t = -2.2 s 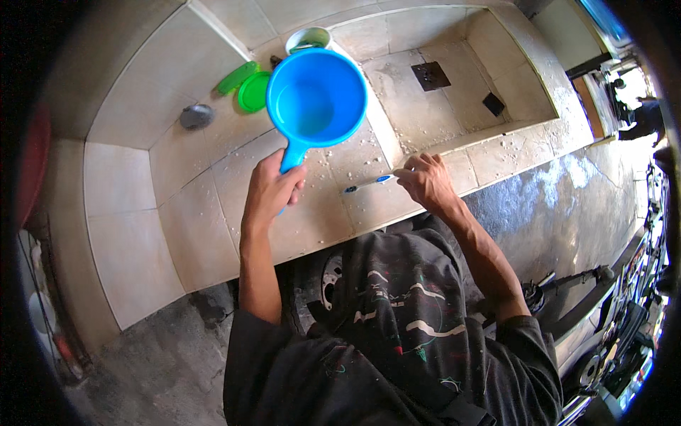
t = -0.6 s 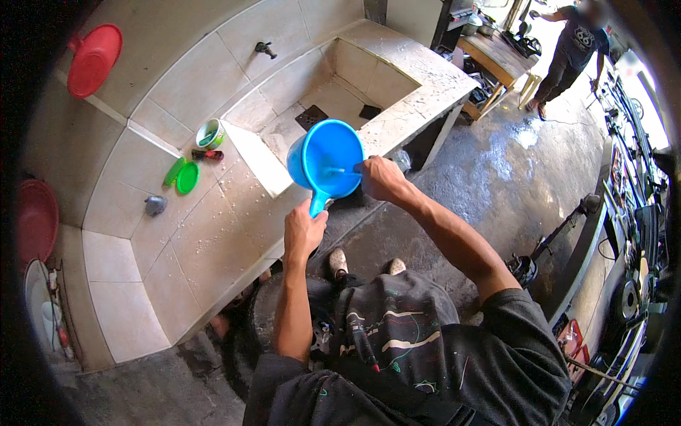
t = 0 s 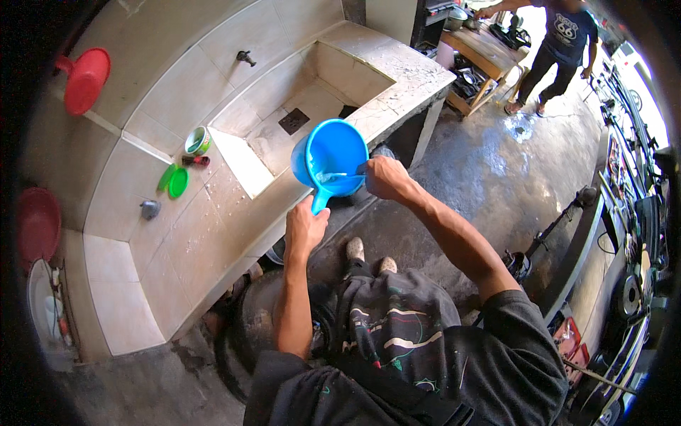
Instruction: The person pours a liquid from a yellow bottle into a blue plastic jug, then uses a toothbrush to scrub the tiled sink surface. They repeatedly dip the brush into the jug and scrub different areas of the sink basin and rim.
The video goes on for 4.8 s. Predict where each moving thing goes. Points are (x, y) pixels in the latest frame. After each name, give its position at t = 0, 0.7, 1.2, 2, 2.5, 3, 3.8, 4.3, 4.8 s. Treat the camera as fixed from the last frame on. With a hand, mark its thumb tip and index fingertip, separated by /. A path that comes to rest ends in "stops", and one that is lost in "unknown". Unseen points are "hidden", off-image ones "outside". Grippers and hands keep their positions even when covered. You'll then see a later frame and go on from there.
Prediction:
blue plastic jug: (332, 160) (372, 100) (362, 75) (357, 81) (353, 83) (346, 81) stops
blue and white toothbrush: (343, 176) (390, 121) (430, 92) (435, 88) (434, 90) (439, 80) (419, 87) (409, 86) (442, 89)
left hand: (327, 210)/(318, 211) (358, 138)/(350, 138) (353, 108)/(350, 113) (364, 112)/(364, 115) (366, 114)/(366, 118) (352, 110)/(352, 113) (337, 112)/(332, 118) stops
right hand: (369, 170)/(370, 172) (415, 130)/(407, 123) (444, 108)/(443, 103) (444, 98)/(444, 98) (450, 97)/(449, 97) (447, 90)/(446, 90) (426, 93)/(427, 95) (425, 93)/(425, 96) (446, 102)/(446, 104)

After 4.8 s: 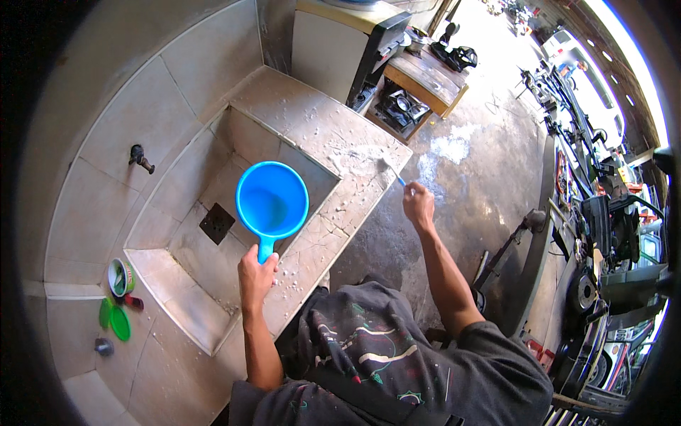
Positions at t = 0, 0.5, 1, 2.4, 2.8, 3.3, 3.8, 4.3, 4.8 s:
blue plastic jug: (271, 201) (277, 225) (296, 284) (310, 363) (298, 370) (315, 358) (328, 348) (341, 337) (343, 337)
blue and white toothbrush: (396, 175) (399, 180) (389, 190) (358, 209) (358, 209) (349, 198) (354, 210) (390, 189) (377, 203)
left hand: (275, 254)/(270, 260) (289, 279)/(287, 284) (322, 336)/(321, 339) (324, 391)/(322, 390) (311, 399)/(309, 399) (329, 388)/(326, 389) (341, 381)/(337, 382) (355, 370)/(352, 371) (358, 369)/(356, 370)
right hand: (402, 194)/(400, 194) (415, 190)/(414, 189) (400, 204)/(396, 205) (372, 215)/(372, 213) (372, 219)/(370, 217) (364, 204)/(363, 204) (382, 208)/(377, 207) (401, 201)/(398, 201) (393, 213)/(389, 213)

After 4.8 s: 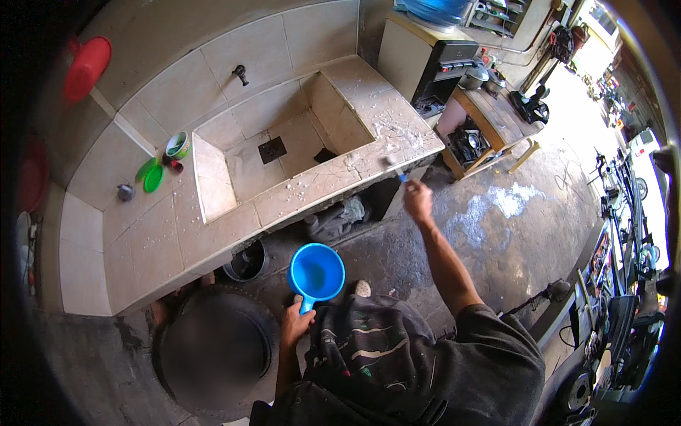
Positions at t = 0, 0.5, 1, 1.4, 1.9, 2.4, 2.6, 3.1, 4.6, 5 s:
blue plastic jug: (317, 274) (307, 273) (263, 293) (244, 308) (249, 305) (279, 285) (278, 288) (207, 256) (236, 154) (248, 150)
blue and white toothbrush: (399, 173) (389, 174) (379, 177) (374, 179) (383, 160) (411, 161) (433, 152) (438, 145) (444, 160) (437, 153)
left hand: (313, 312)/(310, 313) (306, 312)/(304, 315) (268, 329)/(267, 330) (249, 344)/(248, 345) (252, 339)/(252, 341) (283, 324)/(282, 323) (279, 330)/(279, 326) (213, 308)/(213, 302) (224, 193)/(226, 195) (234, 189)/(235, 191)
right hand: (409, 186)/(407, 186) (400, 187)/(399, 189) (391, 190)/(393, 192) (383, 192)/(386, 194) (385, 171)/(387, 172) (424, 169)/(425, 168) (441, 163)/(440, 164) (445, 153)/(445, 153) (445, 172)/(446, 174) (439, 165)/(439, 167)

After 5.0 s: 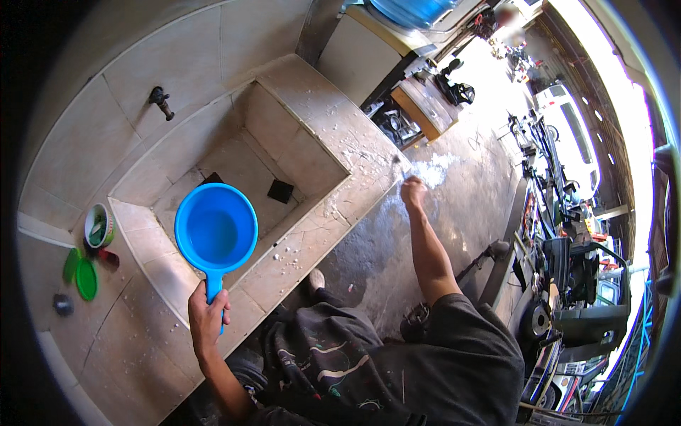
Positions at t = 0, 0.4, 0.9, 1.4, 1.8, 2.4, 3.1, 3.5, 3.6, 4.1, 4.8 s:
blue plastic jug: (216, 230) (232, 221) (240, 223) (235, 236) (238, 233) (243, 241) (270, 180) (297, 151) (299, 147) (280, 147) (276, 156)
blue and white toothbrush: (401, 170) (399, 166) (382, 154) (378, 153) (365, 152) (369, 141) (305, 172) (308, 166) (319, 152) (364, 137) (338, 139)
left hand: (224, 291)/(225, 292) (244, 282)/(244, 284) (255, 282)/(255, 284) (254, 295)/(255, 294) (257, 292)/(258, 294) (263, 298)/(263, 303) (274, 225)/(264, 224) (297, 188)/(287, 186) (299, 185)/(290, 183) (288, 182)/(283, 184) (284, 191)/(280, 195)
right hand: (405, 183)/(404, 183) (403, 180)/(399, 180) (388, 166)/(385, 166) (384, 166)/(382, 166) (383, 161)/(380, 161) (375, 153)/(372, 153) (332, 172)/(331, 173) (320, 165)/(324, 162) (334, 158)/(337, 154) (371, 149)/(368, 150) (360, 139)/(357, 142)

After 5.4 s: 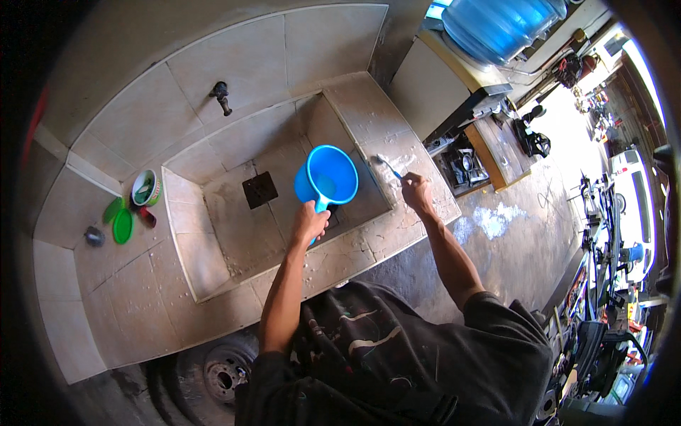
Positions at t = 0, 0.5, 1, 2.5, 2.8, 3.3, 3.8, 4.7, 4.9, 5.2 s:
blue plastic jug: (328, 178) (318, 183) (323, 181) (302, 173) (300, 173) (315, 171) (311, 176) (324, 173) (324, 182) (338, 182)
blue and white toothbrush: (392, 169) (387, 172) (397, 150) (401, 146) (424, 152) (424, 153) (413, 138) (430, 159) (439, 172) (435, 174)
left hand: (329, 213)/(324, 215) (320, 219)/(315, 219) (321, 219)/(317, 220) (301, 211)/(298, 215) (298, 210)/(296, 213) (311, 207)/(307, 211) (310, 213)/(307, 217) (316, 215)/(311, 219) (315, 225)/(311, 230) (323, 229)/(319, 232)
right hand: (404, 180)/(402, 180) (402, 183)/(401, 185) (406, 166)/(405, 169) (409, 160)/(407, 161) (431, 164)/(429, 164) (431, 166)/(428, 166) (425, 151)/(424, 149) (443, 172)/(443, 174) (449, 179)/(447, 179) (445, 188)/(443, 189)

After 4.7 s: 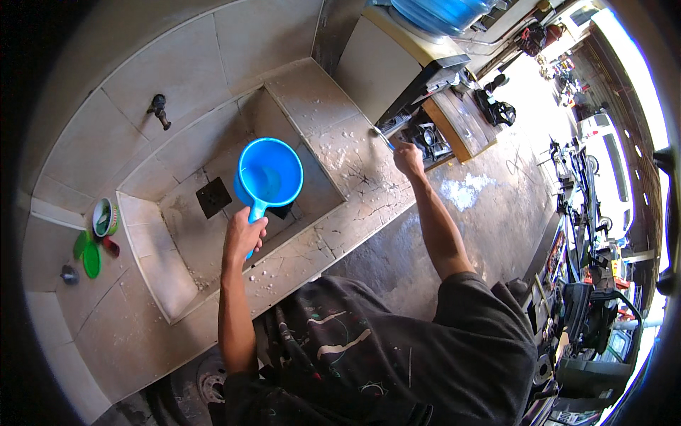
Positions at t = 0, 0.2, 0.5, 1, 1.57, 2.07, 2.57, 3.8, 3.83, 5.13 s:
blue plastic jug: (268, 175) (268, 184) (282, 183) (266, 198) (229, 220) (213, 251) (223, 283) (291, 354) (290, 353) (298, 328)
blue and white toothbrush: (385, 141) (396, 153) (391, 156) (402, 203) (360, 225) (367, 204) (366, 203) (330, 266) (330, 266) (302, 274)
left hand: (265, 220)/(262, 225) (265, 231)/(262, 237) (274, 235)/(270, 238) (256, 248)/(251, 255) (222, 270)/(219, 275) (212, 301)/(210, 304) (226, 329)/(226, 330) (294, 390)/(291, 390) (293, 389)/(290, 389) (303, 360)/(300, 361)
right hand: (400, 153)/(400, 154) (406, 160)/(405, 159) (403, 170)/(402, 170) (410, 219)/(407, 218) (377, 240)/(376, 239) (377, 222)/(377, 220) (372, 218)/(372, 217) (355, 274)/(353, 272) (349, 278)/(348, 277) (325, 288)/(323, 283)

